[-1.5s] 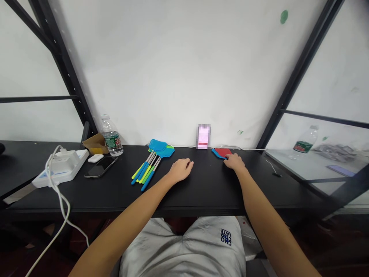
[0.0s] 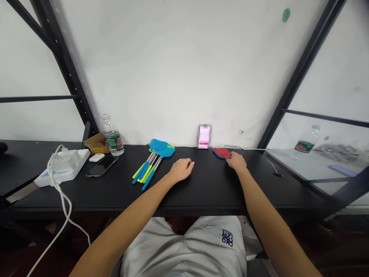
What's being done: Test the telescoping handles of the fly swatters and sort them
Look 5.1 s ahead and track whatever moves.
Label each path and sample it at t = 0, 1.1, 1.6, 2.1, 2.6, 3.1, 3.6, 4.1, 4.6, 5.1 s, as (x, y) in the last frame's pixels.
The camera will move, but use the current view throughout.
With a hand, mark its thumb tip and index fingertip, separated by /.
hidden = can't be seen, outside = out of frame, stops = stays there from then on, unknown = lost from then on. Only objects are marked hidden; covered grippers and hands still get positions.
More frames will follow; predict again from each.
red fly swatter: (228, 156) (228, 156) (229, 157) (229, 157) (236, 164) stops
blue fly swatter head: (167, 152) (167, 152) (167, 151) (174, 154) (177, 155) (184, 153) (198, 160) (203, 164) stops
blue swatter handle grip: (148, 180) (148, 180) hidden hidden hidden hidden hidden (158, 182) stops
left hand: (194, 163)/(190, 168) (182, 158)/(180, 160) (167, 160)/(163, 156) (165, 162)/(165, 160) (172, 163)/(170, 162) (178, 161)/(176, 164) (188, 166)/(184, 170) (196, 170)/(192, 172) stops
right hand: (229, 161)/(229, 156) (230, 161)/(232, 160) (231, 160)/(233, 160) (232, 161)/(234, 159) (229, 155)/(230, 155) (209, 157)/(210, 158) (213, 151)/(213, 155) (208, 152)/(209, 157) (206, 155)/(208, 158) (206, 155)/(208, 158)

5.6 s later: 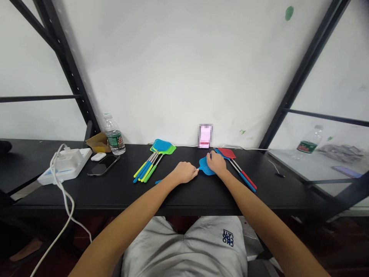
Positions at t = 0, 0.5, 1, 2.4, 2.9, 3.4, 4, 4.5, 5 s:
right hand: (208, 154)/(210, 156) (210, 151)/(211, 154) (211, 150)/(212, 152) (214, 150)/(214, 152) (217, 149)/(217, 151) (218, 149)/(218, 151) (215, 149)/(215, 151) stops

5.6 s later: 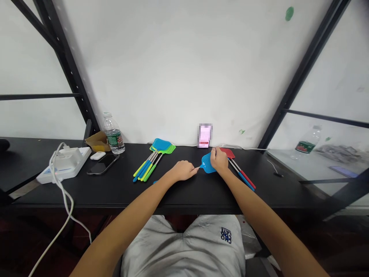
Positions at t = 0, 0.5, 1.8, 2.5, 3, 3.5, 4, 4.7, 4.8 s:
blue fly swatter head: (208, 163) (207, 163) (206, 165) (205, 165) (204, 166) (206, 164) (215, 163) (210, 135) (215, 136)
telescoping metal swatter rod: (198, 168) (197, 168) (197, 169) (197, 169) (196, 170) (196, 168) (199, 166) (192, 149) (195, 151)
left hand: (199, 169)/(190, 175) (199, 170)/(190, 175) (199, 169)/(190, 175) (199, 170)/(191, 175) (199, 170)/(191, 175) (197, 171)/(189, 173) (194, 170)/(188, 170) (188, 155)/(186, 160) (191, 157)/(188, 161)
right hand: (214, 149)/(213, 152) (213, 149)/(213, 152) (210, 151)/(210, 155) (209, 152)/(209, 157) (207, 153)/(208, 157) (210, 152)/(211, 156) (220, 150)/(220, 155) (211, 149)/(209, 155) (203, 153)/(204, 160)

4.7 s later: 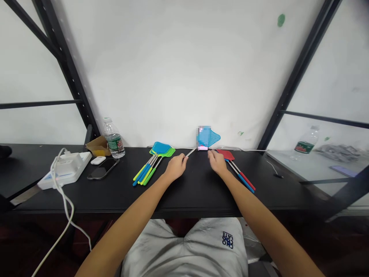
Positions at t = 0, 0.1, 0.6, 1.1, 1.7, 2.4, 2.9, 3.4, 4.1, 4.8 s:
blue fly swatter head: (208, 138) (213, 139) (220, 148) (228, 145) (233, 145) (235, 144) (228, 139) (216, 131) (221, 130) (229, 129)
telescoping metal swatter rod: (191, 152) (194, 154) (199, 160) (202, 159) (205, 158) (206, 157) (203, 162) (201, 156) (208, 155) (211, 158)
left hand: (188, 158)/(185, 163) (190, 160)/(188, 164) (195, 165)/(193, 169) (195, 165)/(193, 169) (194, 165)/(192, 169) (194, 165)/(191, 169) (196, 173)/(192, 173) (195, 173)/(192, 172) (192, 167)/(191, 168) (193, 167)/(192, 169)
right hand: (210, 152)/(209, 158) (202, 156)/(203, 163) (203, 153)/(201, 163) (211, 150)/(207, 160) (216, 149)/(211, 157) (218, 148)/(214, 156) (211, 150)/(208, 156) (197, 158)/(197, 159) (205, 154)/(204, 158) (213, 148)/(212, 154)

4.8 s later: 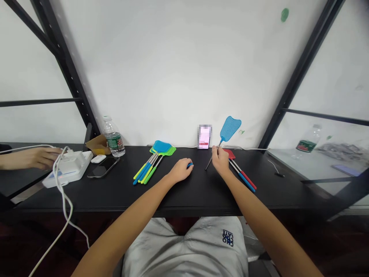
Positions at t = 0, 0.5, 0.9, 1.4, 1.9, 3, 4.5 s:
blue fly swatter head: (230, 128) (240, 141) (235, 144) (233, 144) (223, 145) (218, 142) (212, 150)
telescoping metal swatter rod: (212, 157) (208, 155) (206, 156) (206, 156) (201, 158) (200, 155) (197, 161)
blue swatter handle grip: (190, 164) (189, 163) (188, 163) (190, 164) (191, 164) (188, 163) (186, 174)
left hand: (193, 166)/(193, 168) (193, 164)/(193, 166) (193, 164)/(192, 167) (194, 165)/(194, 167) (195, 165)/(194, 167) (193, 163)/(191, 166) (205, 158)/(202, 163)
right hand: (214, 147)/(212, 153) (220, 144)/(216, 151) (217, 145)/(215, 151) (216, 145)/(214, 152) (206, 148)/(206, 156) (213, 146)/(212, 153) (205, 153)/(207, 158)

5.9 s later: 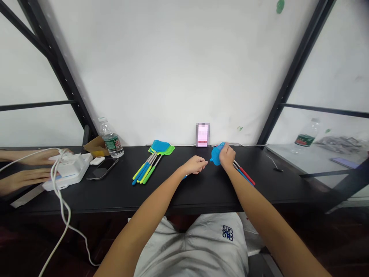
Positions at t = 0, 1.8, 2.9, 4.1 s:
blue fly swatter head: (217, 155) (215, 163) stops
telescoping metal swatter rod: (203, 163) (182, 147) (177, 150) (195, 154)
blue swatter handle grip: (186, 175) (191, 159) (194, 160) (199, 166)
left hand: (210, 161)/(203, 167) (183, 144)/(186, 149) (177, 143)/(179, 147) (195, 156)/(194, 159)
right hand: (226, 144)/(221, 148) (188, 156)/(188, 160) (192, 161)/(194, 161) (197, 150)/(201, 155)

